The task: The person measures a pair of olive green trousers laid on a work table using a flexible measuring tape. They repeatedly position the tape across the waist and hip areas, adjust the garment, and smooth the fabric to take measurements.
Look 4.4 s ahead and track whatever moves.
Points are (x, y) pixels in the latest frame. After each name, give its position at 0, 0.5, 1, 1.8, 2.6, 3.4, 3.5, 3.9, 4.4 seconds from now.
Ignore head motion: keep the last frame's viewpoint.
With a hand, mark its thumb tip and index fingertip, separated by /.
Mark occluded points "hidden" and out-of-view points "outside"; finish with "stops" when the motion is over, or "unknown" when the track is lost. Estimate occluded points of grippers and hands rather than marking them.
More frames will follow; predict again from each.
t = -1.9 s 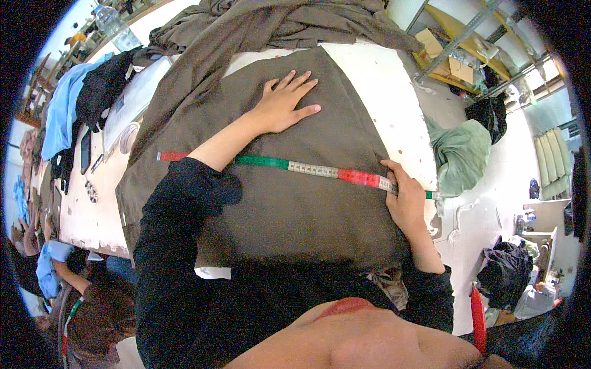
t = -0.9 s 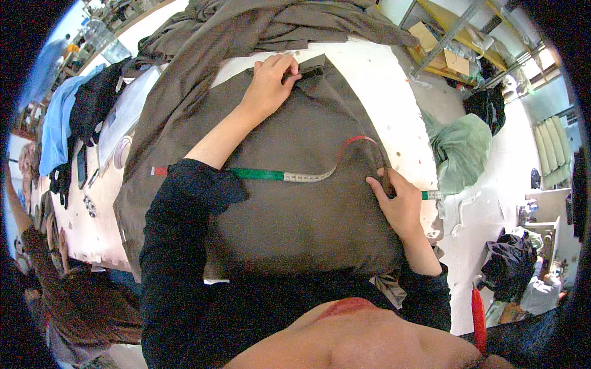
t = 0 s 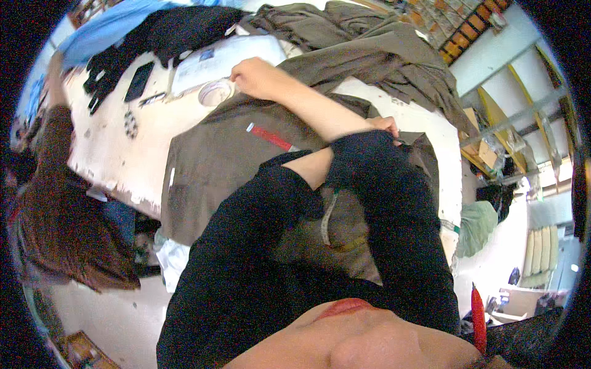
olive green trousers: (309, 208) (316, 195) (331, 193) (353, 211) (366, 214) (365, 208) (364, 208) (362, 207) (351, 209)
blue thread snips: hidden hidden (405, 136) (410, 148) (402, 173) (400, 166) (401, 166) (400, 164) (414, 160)
left hand: (401, 146)/(393, 135) (401, 136)/(390, 131) (387, 124)/(381, 114) (397, 170)/(408, 165) (401, 170)/(413, 152) (402, 168)/(414, 152) (402, 169)/(414, 151) (401, 169)/(413, 143) (390, 130)/(395, 102)
right hand: (238, 84)/(238, 84) (245, 75)/(247, 71) (404, 148)/(396, 137) (410, 142)/(412, 142) (422, 171)/(420, 166) (416, 165)/(415, 162) (416, 165)/(415, 162) (415, 162)/(414, 159) (407, 161)/(420, 154)

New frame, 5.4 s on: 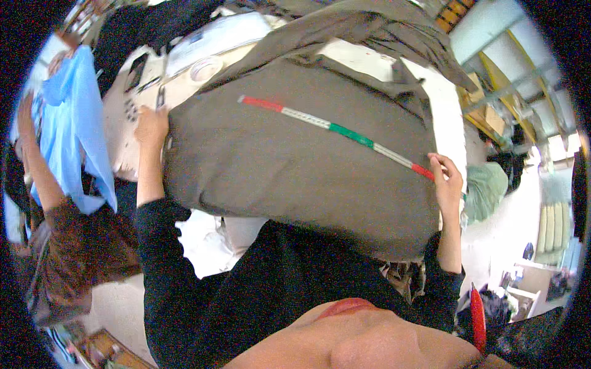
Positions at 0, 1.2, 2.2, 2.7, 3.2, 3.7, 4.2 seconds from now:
olive green trousers: (305, 157) (335, 159) (324, 161) (308, 157) (314, 149) (318, 162) (335, 166)
red, white and green measuring tape: (353, 136) (353, 136) (353, 136) (404, 152) (446, 183) (421, 210) (430, 158)
left hand: (163, 104)/(155, 106) (286, 79)/(293, 60) (172, 144)/(168, 142) (183, 144)/(177, 140) (224, 142)/(204, 123) (223, 141)/(208, 117) (283, 62)/(269, 57)
right hand: (433, 157)/(431, 153) (435, 108)/(439, 114) (440, 198)/(444, 203) (444, 178)/(451, 166) (470, 163)/(469, 150) (435, 183)/(433, 169) (439, 124)/(445, 130)

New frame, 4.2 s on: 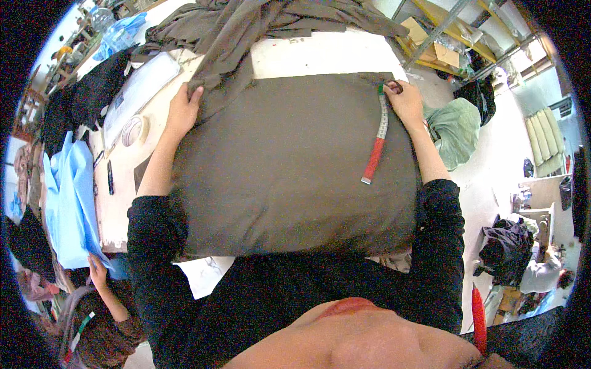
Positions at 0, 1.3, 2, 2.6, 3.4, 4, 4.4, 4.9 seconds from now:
olive green trousers: (295, 166) (285, 168) (285, 168) (269, 161) (257, 167) (259, 163) (262, 175) (254, 175)
red, white and green measuring tape: (382, 125) (389, 88) (346, 162) (258, 69) (173, 48) (207, 47) (269, 84) (256, 78)
left hand: (202, 90)/(189, 90) (297, 82)/(294, 50) (206, 160)/(204, 160) (147, 159)/(143, 162) (155, 161)/(139, 159) (158, 162)/(152, 159) (164, 165)/(159, 167) (152, 166)/(147, 167)
right hand: (382, 84)/(392, 87) (415, 86)/(411, 73) (417, 118)/(410, 111) (257, 50)/(250, 52) (156, 78)/(147, 64) (197, 56)/(175, 58) (178, 120)/(170, 122) (176, 112)/(173, 112)

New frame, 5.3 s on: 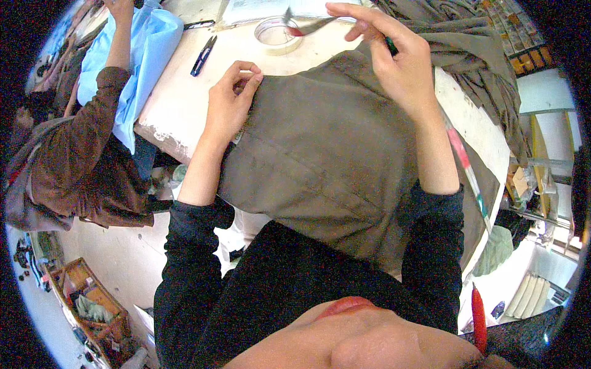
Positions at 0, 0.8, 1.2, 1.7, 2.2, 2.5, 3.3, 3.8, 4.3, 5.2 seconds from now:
olive green trousers: (332, 157) (328, 159) (328, 160) (328, 161) (329, 161) (330, 162) (330, 164) (326, 167) (322, 166) (319, 168)
red, white and green measuring tape: (448, 129) (430, 131) (422, 126) (422, 125) (423, 122) (424, 119) (404, 129) (411, 131) (448, 170) (439, 158)
left hand: (259, 76)/(257, 71) (267, 80)/(263, 75) (271, 85)/(263, 80) (267, 86)/(262, 75) (259, 94)/(288, 80) (261, 92)/(286, 81) (262, 86)/(256, 76) (258, 80)/(255, 76) (259, 81)/(255, 78) (245, 90)/(239, 98)
right hand: (352, 34)/(341, 18) (331, 65)/(330, 60) (315, 66)/(327, 54) (315, 63)/(330, 54) (324, 56)/(334, 49) (327, 55)/(339, 48) (281, 71)/(285, 70) (281, 81)/(288, 81) (305, 91)/(300, 76) (301, 86)/(301, 71)

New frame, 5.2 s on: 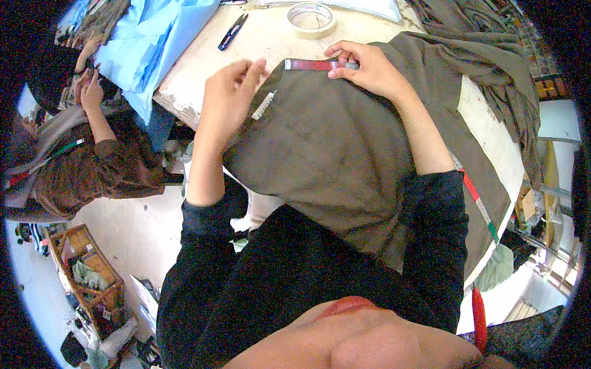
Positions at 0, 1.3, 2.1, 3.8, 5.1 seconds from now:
olive green trousers: (337, 157) (410, 197) (407, 195) (382, 190) (355, 157)
red, white and green measuring tape: (457, 164) (462, 285) (455, 285) (462, 276) (306, 64)
left hand: (273, 70)/(265, 77) (256, 93)/(244, 97) (256, 96)/(245, 96) (266, 107)/(269, 102) (285, 102)/(293, 71)
right hand: (329, 74)/(330, 59) (464, 272)/(463, 274) (458, 272)/(457, 276) (456, 284)/(456, 276) (297, 59)/(294, 56)

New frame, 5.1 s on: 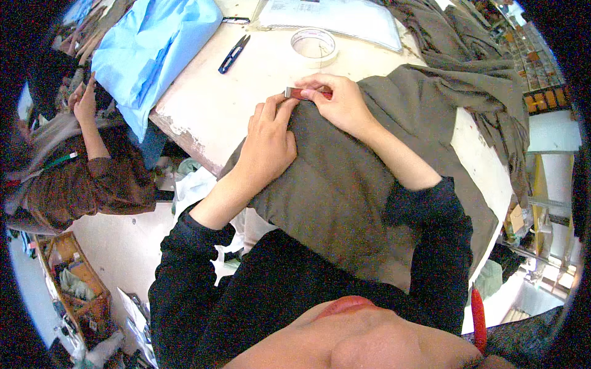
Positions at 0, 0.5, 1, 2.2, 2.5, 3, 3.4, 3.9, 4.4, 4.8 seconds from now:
olive green trousers: (351, 189) (343, 174) stops
left hand: (284, 132)/(293, 100) (281, 134)/(288, 101) (279, 134)/(290, 100) (277, 133)/(290, 95) (277, 132)/(297, 96) (280, 131)/(298, 99) (279, 133)/(296, 100) (279, 135)/(294, 99) (282, 134)/(296, 99) (284, 133)/(308, 96)
right hand: (299, 88)/(295, 84) (303, 97)/(302, 93) (324, 106)/(320, 95) (324, 103)/(326, 98) stops

